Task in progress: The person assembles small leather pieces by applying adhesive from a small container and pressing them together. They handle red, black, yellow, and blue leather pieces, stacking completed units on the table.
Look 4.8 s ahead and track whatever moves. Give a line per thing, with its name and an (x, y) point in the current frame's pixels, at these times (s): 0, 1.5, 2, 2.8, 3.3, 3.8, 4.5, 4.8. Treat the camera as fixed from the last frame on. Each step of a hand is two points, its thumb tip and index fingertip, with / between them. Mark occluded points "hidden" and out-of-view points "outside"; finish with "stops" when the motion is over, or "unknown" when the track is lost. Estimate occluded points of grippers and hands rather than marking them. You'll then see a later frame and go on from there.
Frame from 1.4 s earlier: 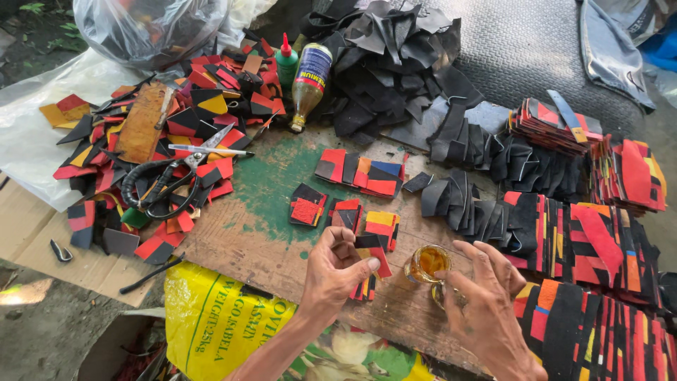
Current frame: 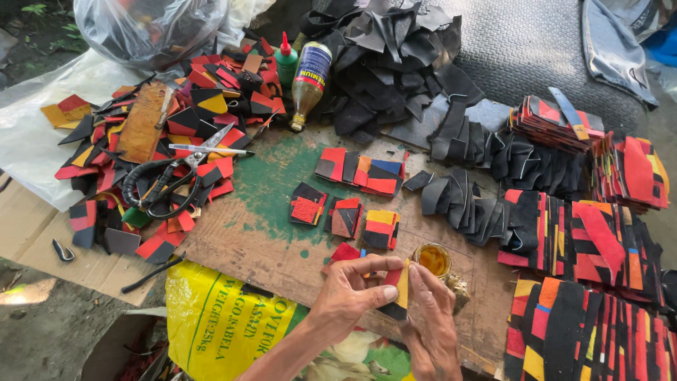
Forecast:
red, yellow and black leather patch with yellow wedge: (396, 289) (390, 282) (329, 233) (341, 261) (321, 252) (328, 253) (334, 258) (350, 267)
left hand: (395, 294)/(401, 264) (391, 296)/(392, 261) (329, 241)/(324, 212) (339, 264)/(344, 239) (323, 254)/(318, 219) (329, 253)/(325, 221) (334, 257)/(332, 224) (349, 266)/(353, 250)
right hand: (406, 323)/(413, 270) (403, 325)/(407, 283) (437, 315)/(421, 293) (465, 298)/(458, 267) (438, 308)/(441, 278) (399, 313)/(408, 275) (389, 305)/(402, 265) (385, 304)/(399, 264)

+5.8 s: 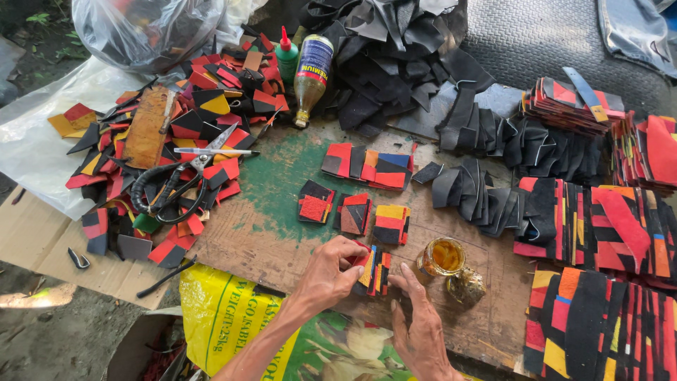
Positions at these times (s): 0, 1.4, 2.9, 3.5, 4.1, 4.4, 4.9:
left hand: (361, 268)/(364, 253) (359, 274)/(363, 256) (359, 278)/(357, 259) (356, 277)/(344, 243) (350, 264)/(343, 250) (374, 258)/(365, 235) (348, 273)/(345, 244)
right hand: (396, 306)/(407, 264) (393, 294)/(405, 252) (388, 288)/(396, 251) (381, 286)/(392, 248) (378, 301)/(382, 257) (373, 300)/(397, 252) (372, 301)/(389, 255)

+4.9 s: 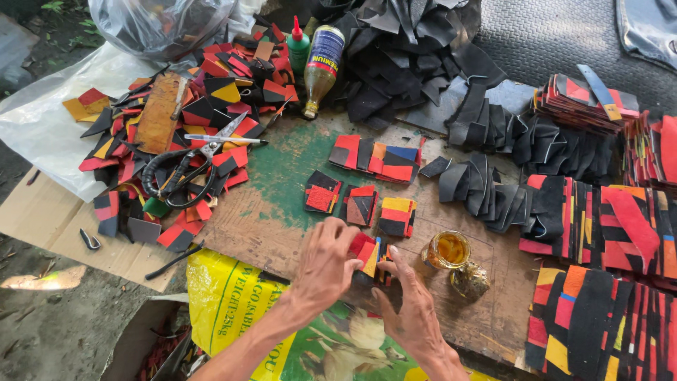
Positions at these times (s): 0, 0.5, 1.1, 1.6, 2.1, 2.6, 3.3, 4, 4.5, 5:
red and brown leather patch with black triangle: hidden hidden hidden hidden (387, 266) (401, 270) (399, 267) (410, 281) (408, 290) (402, 281)
red-orange leather patch with black middle stripe: hidden hidden hidden hidden (359, 245) (372, 255) (364, 252) (315, 241) (298, 244) (294, 244)
left hand: (354, 263)/(353, 234) (372, 288)/(375, 268) (380, 296)/(375, 251) (377, 284)/(379, 249) (353, 259)/(347, 243) (365, 273)/(357, 253) (360, 273)/(343, 249) (312, 239)/(313, 210) (299, 238)/(300, 219) (369, 285)/(364, 256)
right hand: (377, 292)/(396, 246) (401, 309)/(418, 263) (407, 300)/(428, 264) (407, 298)/(425, 260) (396, 291)/(423, 255) (390, 269)/(415, 240) (383, 263)/(417, 236) (391, 281)/(424, 248) (390, 290)/(421, 258) (386, 285)/(416, 249)

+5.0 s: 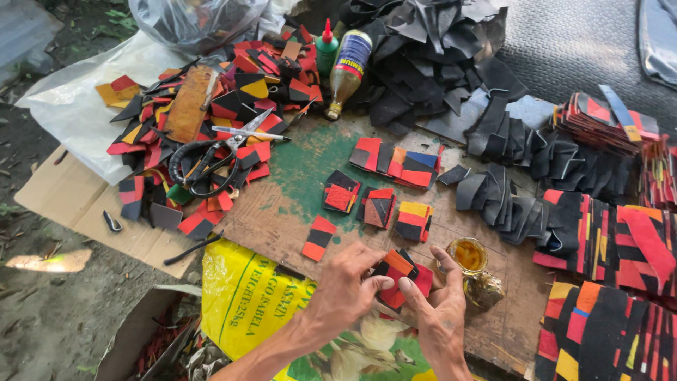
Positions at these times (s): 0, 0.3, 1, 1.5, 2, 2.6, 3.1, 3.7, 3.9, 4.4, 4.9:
red and brown leather patch with black triangle: (421, 279) (421, 279) (424, 274) (435, 283) (435, 286) (431, 279) (444, 278) (447, 293) (444, 292) (439, 286) (433, 286)
black and red leather patch with orange end: (394, 277) (393, 277) (385, 272) (353, 248) (349, 258) (349, 250) stops
black leather patch with yellow triangle: hidden hidden (403, 266) (403, 283) (403, 284) (396, 281) (356, 213) (374, 264) (371, 265) hidden hidden
red and black leather patch with pointed black tip: hidden hidden hidden (415, 300) (416, 302) (412, 297) (417, 280) (420, 294) (418, 293) (416, 285) (407, 287)
left hand: (390, 281)/(387, 252) (386, 276)/(380, 264) (372, 265)/(369, 257) (348, 242)/(357, 222) (351, 247)/(362, 233) (389, 275)/(386, 266) (347, 215)/(349, 203) (372, 247)/(385, 240) (370, 252)/(381, 245) (408, 287)/(405, 257) (396, 282)/(393, 268)
right hand: (405, 282)/(435, 249) (411, 282)/(427, 248) (411, 276)/(437, 247) (422, 287)/(449, 255) (421, 289)/(449, 257) (425, 283)/(442, 253) (436, 281)/(459, 253) (436, 295)/(465, 266) (434, 296)/(462, 266) (434, 294)/(455, 258) (435, 293)/(455, 257)

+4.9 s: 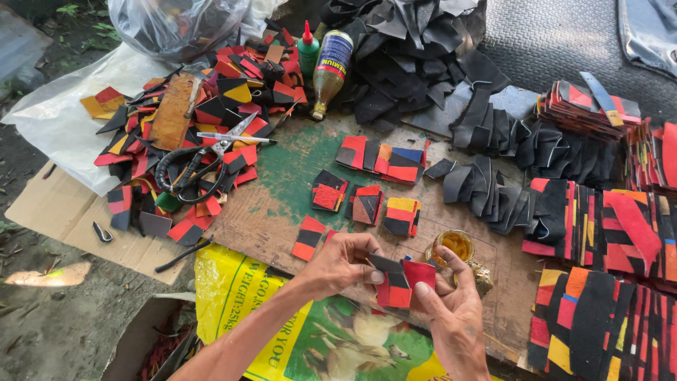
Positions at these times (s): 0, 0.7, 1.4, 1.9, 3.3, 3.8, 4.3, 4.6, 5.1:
red, yellow and black leather patch with yellow wedge: hidden hidden hidden (386, 280) (326, 234) (297, 229) (308, 230) (330, 231) (338, 239)
red and brown leather patch with black triangle: (419, 280) (438, 285) (419, 280) (409, 276) (412, 285) (435, 290) (426, 282) (406, 268) (383, 253)
red and black leather patch with pointed black tip: (390, 282) (382, 267) (369, 268) stops
left hand: (382, 278)/(379, 265) (378, 261)/(374, 247) (378, 253)/(395, 260) (375, 272)/(381, 276) (327, 239)/(333, 228) (294, 229)/(288, 216) (304, 228)/(303, 220) (335, 231)/(335, 216) (343, 235)/(354, 216)
right hand: (420, 287)/(440, 250) (440, 287)/(472, 254) (430, 282)/(458, 248) (407, 279)/(440, 241) (415, 284)/(444, 246) (438, 288)/(468, 255) (427, 279)/(458, 243) (407, 265)/(433, 229) (402, 248)/(408, 218)

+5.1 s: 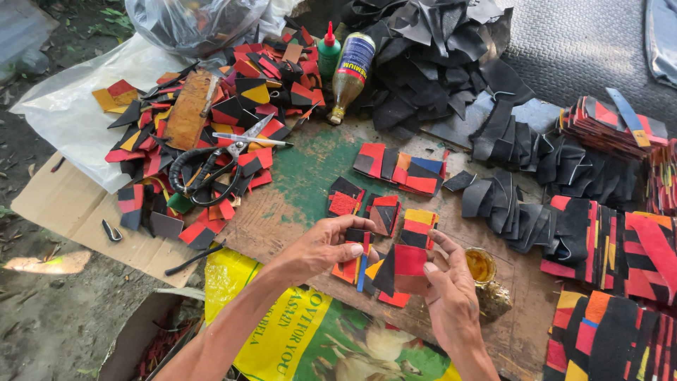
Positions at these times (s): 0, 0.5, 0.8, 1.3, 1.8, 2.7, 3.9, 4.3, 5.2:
red, yellow and black leather patch with yellow wedge: (358, 252) (361, 227) (374, 224) (353, 230) (354, 223) (347, 219) (358, 232) (374, 241) (379, 247)
red and brown leather patch with black triangle: (403, 270) (396, 278) (384, 276) (391, 270) (386, 273) (396, 245) (391, 237) (393, 237) (395, 242)
left hand: (364, 249)/(374, 228) (357, 243)/(367, 221) (368, 234)/(373, 213) (363, 237)/(364, 224) (356, 233)/(356, 217) (327, 246)/(346, 225) (358, 230)/(359, 213) (374, 238)/(377, 219) (381, 246)/(379, 230)
right hand: (425, 266)/(431, 234) (399, 283)/(418, 236) (401, 270)/(413, 235) (402, 266)/(422, 226) (394, 267)/(411, 226) (415, 251)/(441, 218) (389, 251)/(418, 215) (394, 249)/(412, 216) (395, 255)/(416, 217)

